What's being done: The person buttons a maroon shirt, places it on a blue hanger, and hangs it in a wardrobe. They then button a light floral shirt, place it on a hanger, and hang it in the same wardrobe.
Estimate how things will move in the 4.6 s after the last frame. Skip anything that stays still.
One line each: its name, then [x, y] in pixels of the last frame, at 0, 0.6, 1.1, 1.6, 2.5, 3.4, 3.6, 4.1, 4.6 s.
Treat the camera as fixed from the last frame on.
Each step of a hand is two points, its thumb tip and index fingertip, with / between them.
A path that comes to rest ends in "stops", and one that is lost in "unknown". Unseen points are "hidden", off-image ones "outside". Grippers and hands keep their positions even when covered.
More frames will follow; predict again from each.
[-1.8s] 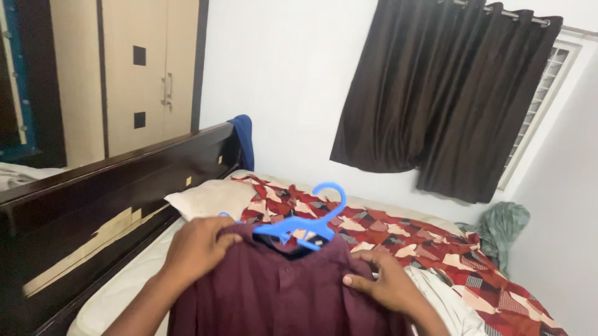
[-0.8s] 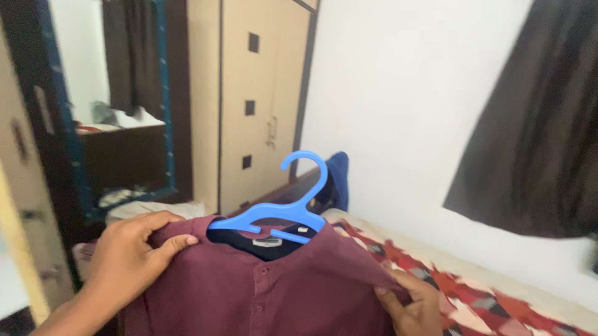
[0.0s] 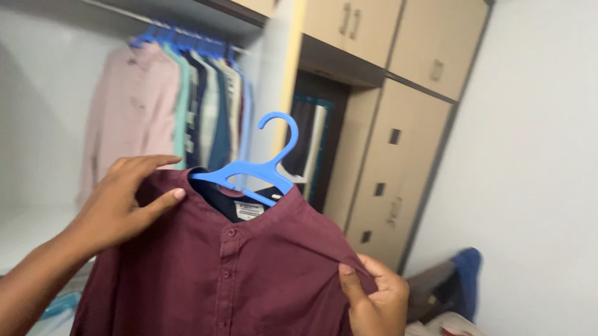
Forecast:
maroon shirt: [224, 275] [74, 198] [51, 159] [77, 117] [106, 96] [106, 114] [108, 115] [95, 111] [95, 111]
blue plastic hanger: [252, 170] [107, 91] [70, 50] [87, 22] [102, 20] [97, 30] [97, 30] hidden hidden
left hand: [179, 196]/[175, 157] [53, 127]/[34, 89] [41, 91]/[17, 54] [72, 58]/[57, 30] [112, 50]/[106, 36] [84, 95]/[61, 70] [82, 101]/[57, 91] [109, 130]/[94, 123] [118, 130]/[103, 123]
right hand: [341, 264]/[344, 254] [185, 171]/[194, 167] [142, 108]/[147, 106] [139, 67]/[146, 68] [136, 48]/[145, 47] [141, 94]/[157, 83] [156, 86]/[168, 79] [142, 114]/[156, 106] [150, 139]/[166, 133]

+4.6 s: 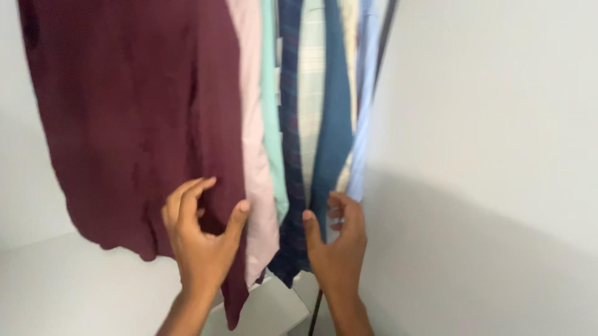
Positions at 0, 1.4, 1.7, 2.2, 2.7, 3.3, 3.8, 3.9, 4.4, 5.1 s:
left hand: [250, 204]/[213, 183] outside outside outside outside outside outside outside outside outside
right hand: [307, 213]/[332, 195] outside outside outside outside outside outside outside outside outside

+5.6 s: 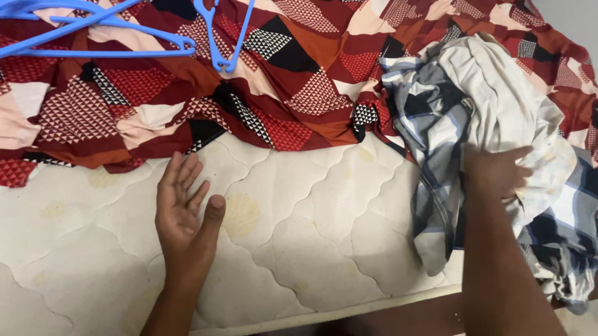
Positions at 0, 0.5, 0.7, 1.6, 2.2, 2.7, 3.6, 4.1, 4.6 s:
light floral shirt: [509, 121] [427, 135] [341, 188] [305, 229] [265, 272] [280, 252] [268, 251] hidden hidden
left hand: [221, 193]/[178, 153] [207, 190]/[174, 156] [218, 204]/[198, 172] [201, 207]/[229, 206] [195, 213]/[197, 183] [206, 207]/[228, 252] [92, 136]/[62, 90] unknown
right hand: [465, 149]/[529, 150] [317, 176]/[350, 160] [222, 269]/[240, 226] [360, 201]/[388, 187] [323, 246]/[319, 228] [341, 200]/[317, 198] [388, 124]/[396, 105] unknown

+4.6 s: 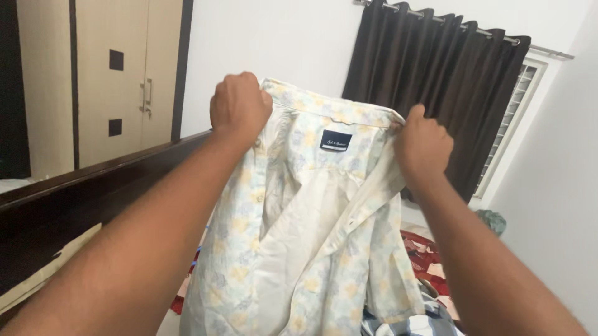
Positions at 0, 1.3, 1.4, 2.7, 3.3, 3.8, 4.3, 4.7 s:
light floral shirt: [299, 229] [296, 246] [292, 246] [299, 258] [292, 277] [290, 307] outside outside
left hand: [261, 94]/[252, 98] [299, 99]/[300, 116] [301, 109]/[301, 120] [292, 144]/[298, 140] [265, 189]/[259, 163] [284, 223]/[284, 226] [247, 296]/[229, 280] [260, 308]/[256, 306]
right hand: [396, 126]/[417, 124] [406, 152]/[384, 140] [398, 155]/[383, 147] [372, 165]/[374, 161] [370, 195]/[374, 194] [338, 233]/[335, 227] [287, 295]/[297, 280] [265, 316]/[269, 312]

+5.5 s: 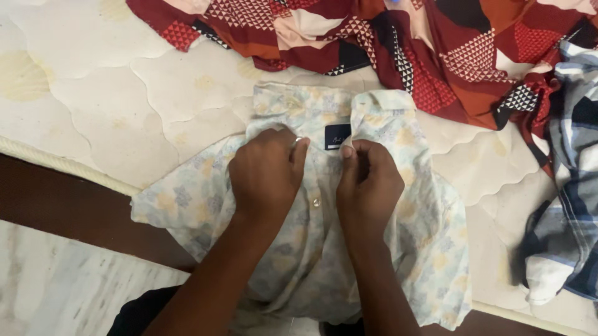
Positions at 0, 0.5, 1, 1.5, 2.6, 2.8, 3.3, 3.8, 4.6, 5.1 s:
light floral shirt: [313, 215] [317, 214] [315, 209] [316, 205] [313, 220] [318, 216] [312, 238] [318, 251] [320, 261] [319, 251]
left hand: [305, 140]/[290, 149] [331, 152]/[323, 151] [329, 149]/[325, 151] [333, 152]/[328, 149] [319, 153]/[316, 150] [323, 151]/[317, 149] [324, 182]/[324, 174] [323, 203]/[315, 200] [321, 220]/[310, 218] [320, 224]/[310, 221]
right hand: [347, 143]/[353, 145] [339, 154]/[343, 158] [336, 160]/[328, 155] [331, 162]/[330, 159] [333, 158]/[328, 160] [332, 156]/[329, 156] [321, 192]/[333, 168] [352, 200]/[353, 195] [360, 218]/[360, 210] [339, 234]/[347, 230]

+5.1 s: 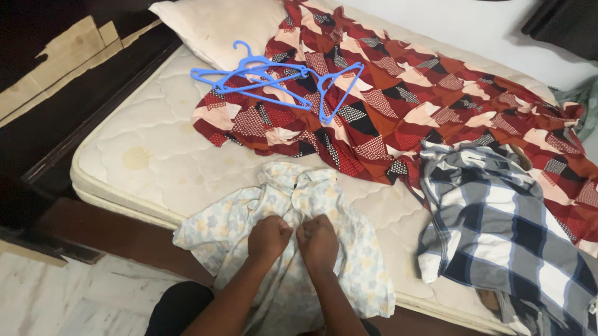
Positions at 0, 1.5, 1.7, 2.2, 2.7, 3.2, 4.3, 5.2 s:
left hand: [292, 230]/[286, 230] [291, 238]/[289, 240] [292, 239]/[293, 242] [293, 240]/[295, 240] [292, 238]/[291, 239] [295, 238]/[293, 241] [295, 239]/[290, 243] [296, 241]/[296, 240]
right hand: [301, 228]/[306, 228] [304, 238]/[307, 237] [300, 240]/[301, 239] [302, 241]/[300, 239] [296, 242]/[297, 238] [301, 241]/[302, 237] stops

